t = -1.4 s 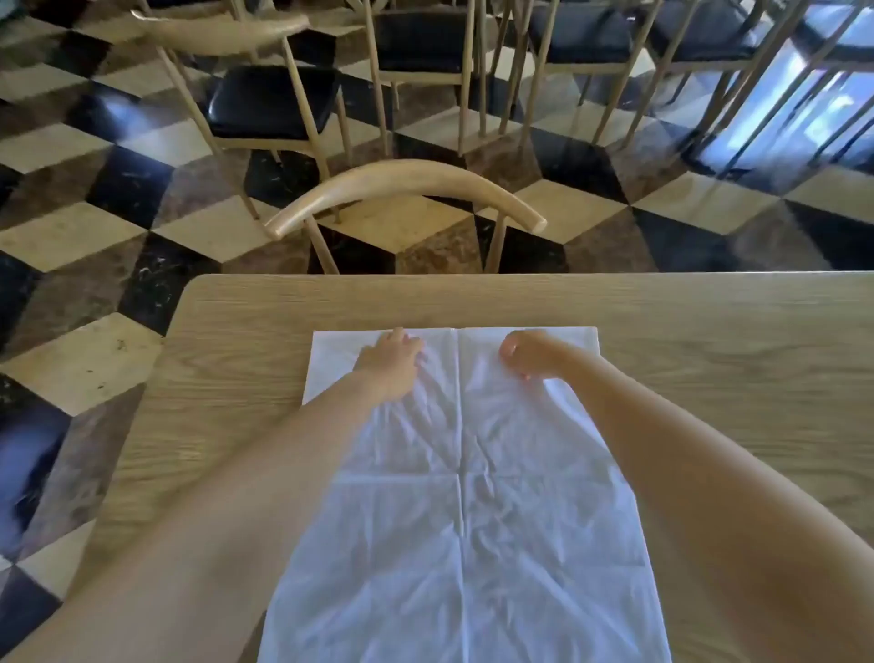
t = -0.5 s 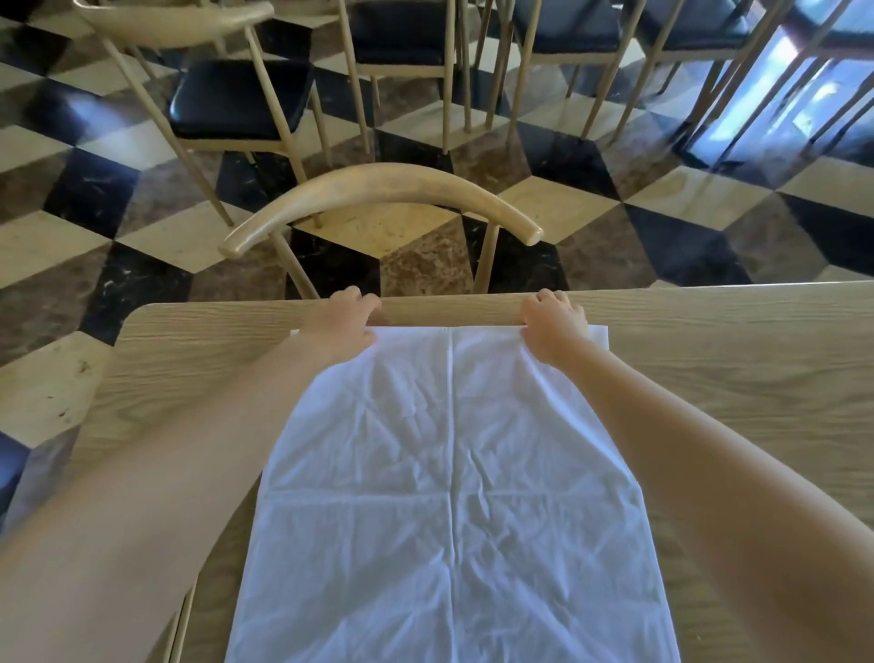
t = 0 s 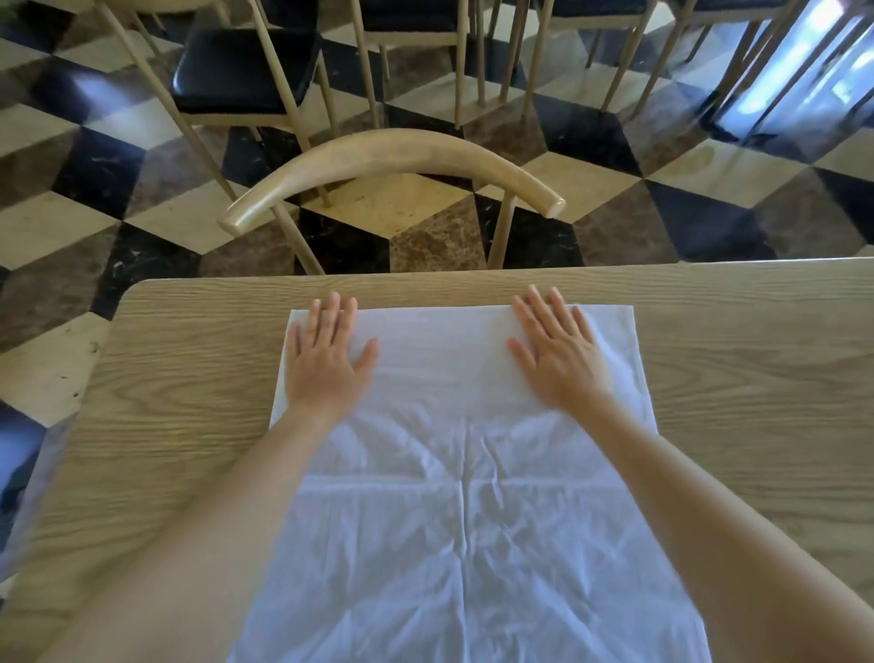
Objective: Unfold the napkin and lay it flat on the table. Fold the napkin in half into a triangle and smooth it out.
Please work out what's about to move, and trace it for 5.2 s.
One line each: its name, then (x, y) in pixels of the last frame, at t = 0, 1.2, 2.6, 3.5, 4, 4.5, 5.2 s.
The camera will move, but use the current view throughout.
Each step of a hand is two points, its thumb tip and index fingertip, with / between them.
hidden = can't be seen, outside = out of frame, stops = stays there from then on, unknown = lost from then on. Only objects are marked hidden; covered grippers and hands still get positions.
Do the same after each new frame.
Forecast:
white cloth napkin: (464, 481) (470, 498) (459, 562) (508, 560) (557, 462) (542, 444) (526, 429)
left hand: (370, 339)/(345, 298) (402, 465)/(384, 418) outside/(252, 645) (430, 485)/(441, 488) (601, 320)/(599, 314) (620, 305)/(619, 308) (532, 313)/(541, 288)
right hand: (515, 337)/(522, 293) (413, 471)/(423, 421) outside/(567, 618) (484, 525)/(483, 542) (630, 365)/(622, 376) (650, 355)/(645, 358) (572, 337)/(589, 297)

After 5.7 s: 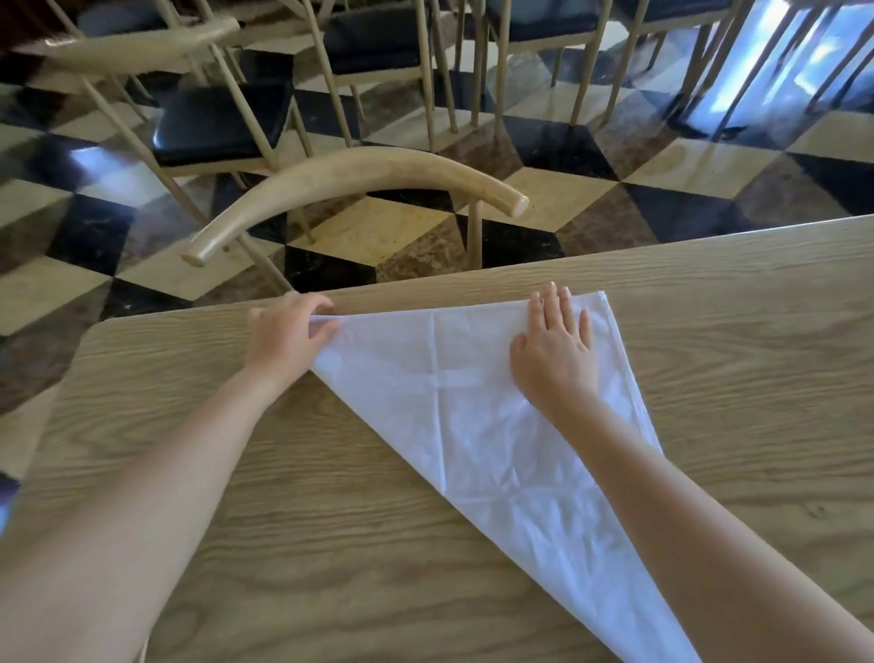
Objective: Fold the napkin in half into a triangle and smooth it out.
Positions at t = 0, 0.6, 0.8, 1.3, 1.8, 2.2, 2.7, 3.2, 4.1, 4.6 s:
white cloth napkin: (503, 427) (525, 410) (494, 406) (531, 424) (511, 415) (531, 412) (541, 428) (549, 458) (563, 457) (540, 431)
left hand: (337, 315)/(328, 303) (382, 353)/(366, 313) (368, 353)/(347, 311) (451, 382)/(444, 341) (453, 390)/(445, 344) (559, 486)/(555, 432) (627, 493)/(620, 445) (621, 401)/(627, 400) (622, 383)/(625, 384) (679, 503)/(657, 428)
right hand: (524, 329)/(542, 284) (416, 373)/(431, 330) (491, 377)/(521, 332) (435, 440)/(469, 396) (649, 567)/(673, 506) (607, 634)/(613, 552) outside outside outside outside

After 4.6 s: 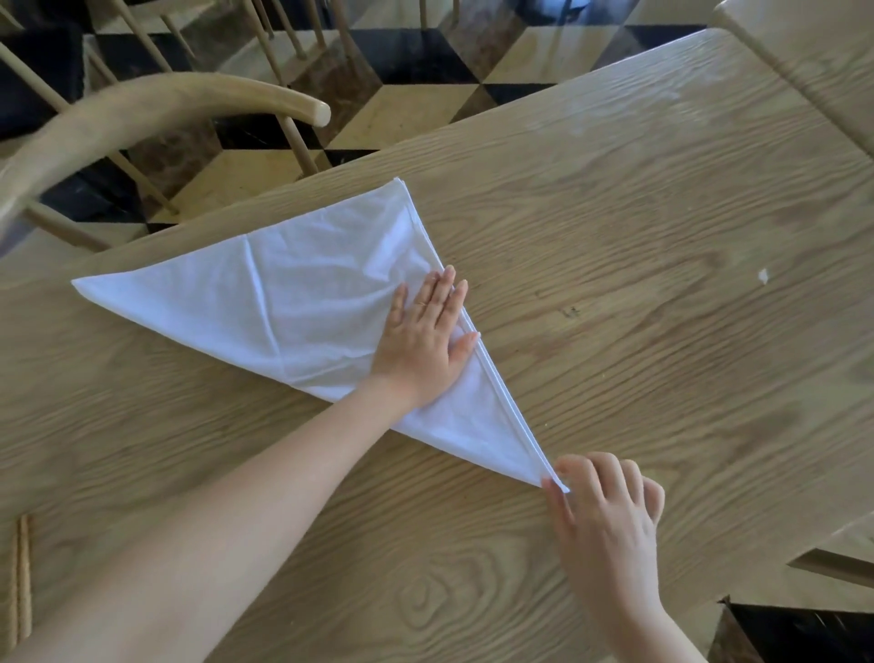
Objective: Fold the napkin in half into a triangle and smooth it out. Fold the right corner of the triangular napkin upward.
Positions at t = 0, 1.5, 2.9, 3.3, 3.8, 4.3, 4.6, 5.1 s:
white cloth napkin: (341, 308) (335, 296) (305, 268) (300, 270) (292, 271) (299, 279) (293, 279) (301, 281)
left hand: (471, 335)/(456, 285) (385, 368)/(389, 355) (333, 355)/(329, 314) (372, 360)/(345, 322) (356, 374)/(330, 335) (354, 376)/(329, 340) (326, 376)/(308, 346) (374, 362)/(349, 325)
right hand: (554, 477)/(555, 474) (549, 360)/(541, 366) (388, 171)/(396, 154) (362, 296)/(365, 260) (369, 246)/(378, 202) (379, 237)/(381, 196) (384, 209)/(394, 171) (368, 225)/(379, 183)

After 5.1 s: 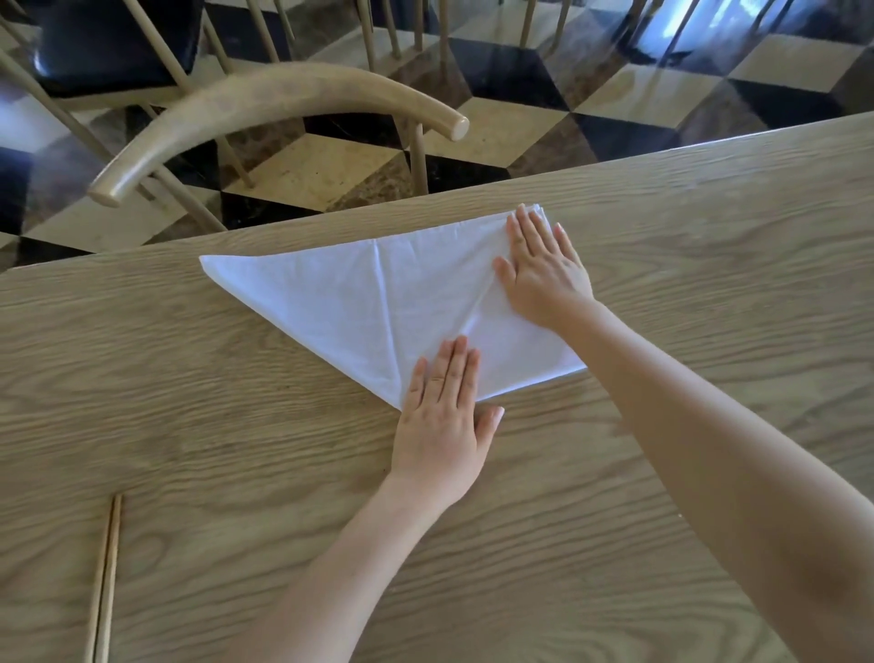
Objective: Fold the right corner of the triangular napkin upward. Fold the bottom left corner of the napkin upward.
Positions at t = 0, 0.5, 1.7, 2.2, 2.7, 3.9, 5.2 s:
left hand: (494, 406)/(466, 357) (365, 372)/(345, 319) (400, 399)/(398, 398) (407, 391)/(401, 391) (406, 399)/(410, 382) (379, 372)/(381, 375) (411, 407)/(399, 383)
right hand: (501, 255)/(518, 213) (503, 254)/(518, 212) (415, 404)/(415, 406) (417, 401)/(418, 404) (426, 395)/(420, 385) (425, 384)/(428, 389) (461, 309)/(462, 265)

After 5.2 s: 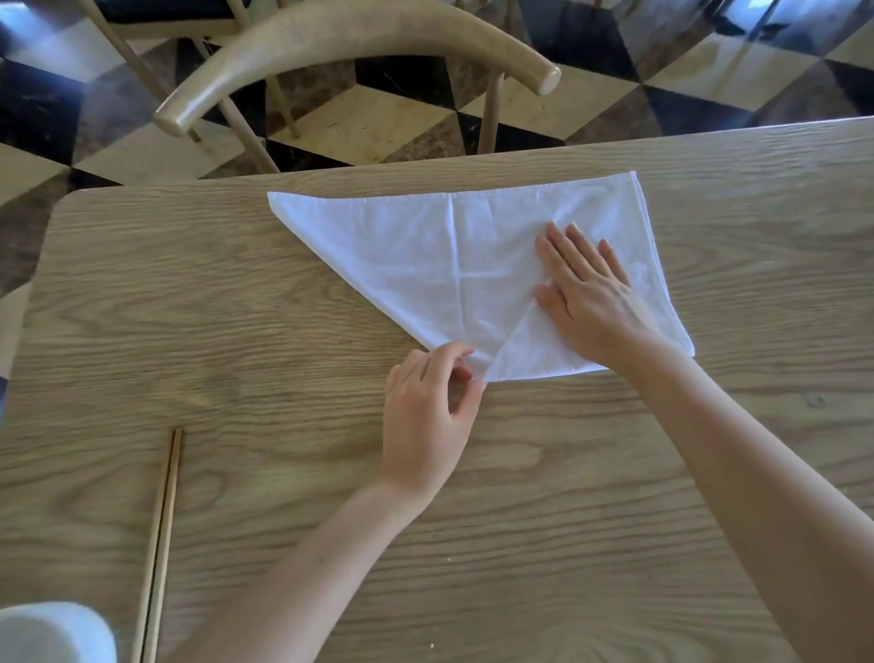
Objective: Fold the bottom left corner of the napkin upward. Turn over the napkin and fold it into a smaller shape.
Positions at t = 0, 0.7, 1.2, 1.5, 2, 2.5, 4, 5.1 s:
white cloth napkin: (503, 271) (497, 265) (508, 268) (512, 265) (568, 267) (570, 267) (557, 274) (559, 273)
left hand: (481, 377)/(471, 351) (468, 350)/(458, 339) (383, 277)/(358, 246) (384, 263)/(373, 249) (531, 208)/(538, 201) (554, 203)/(561, 207) (497, 380)/(494, 346) (505, 390)/(499, 349)
right hand: (539, 279)/(544, 232) (524, 277)/(515, 253) (490, 376)/(475, 371) (494, 381)/(473, 373) (503, 377)/(474, 370) (503, 389)/(473, 371) (589, 222)/(577, 198) (605, 142)/(597, 142)

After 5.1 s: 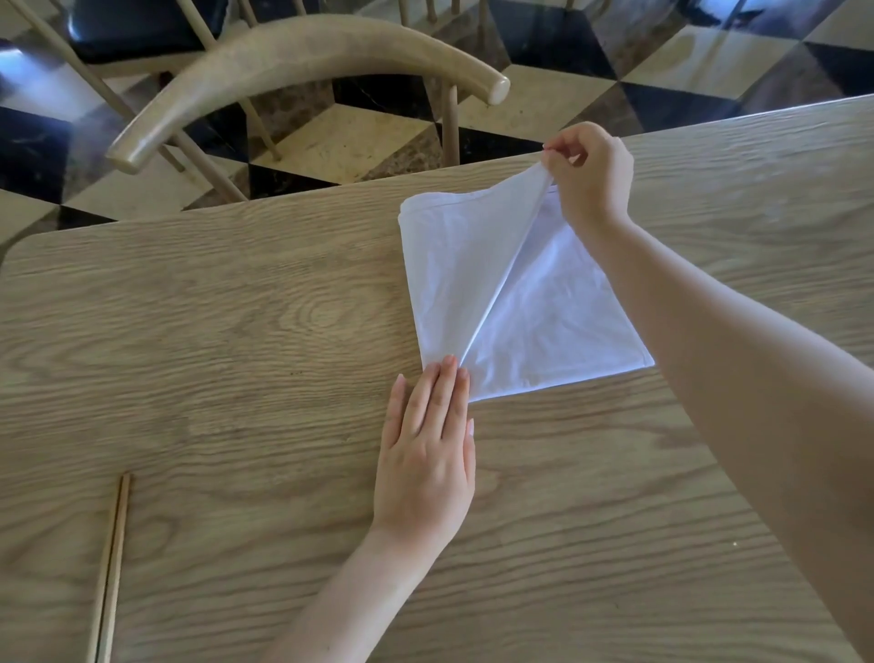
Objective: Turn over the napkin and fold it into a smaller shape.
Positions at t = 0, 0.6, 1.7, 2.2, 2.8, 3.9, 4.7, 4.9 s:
white cloth napkin: (512, 287) (511, 290) (508, 292) (506, 295) (512, 287) (515, 286) (454, 191) hidden
left hand: (460, 414)/(455, 370) (477, 415)/(452, 373) (478, 416)/(456, 371) (476, 415)/(459, 371) (430, 372)/(462, 348) (435, 350)/(444, 348) unknown
right hand: (550, 150)/(544, 150) (562, 165)/(557, 163) (431, 253)/(418, 204) (391, 224)/(382, 180) (477, 415)/(479, 356) (502, 375)/(491, 384) outside unknown

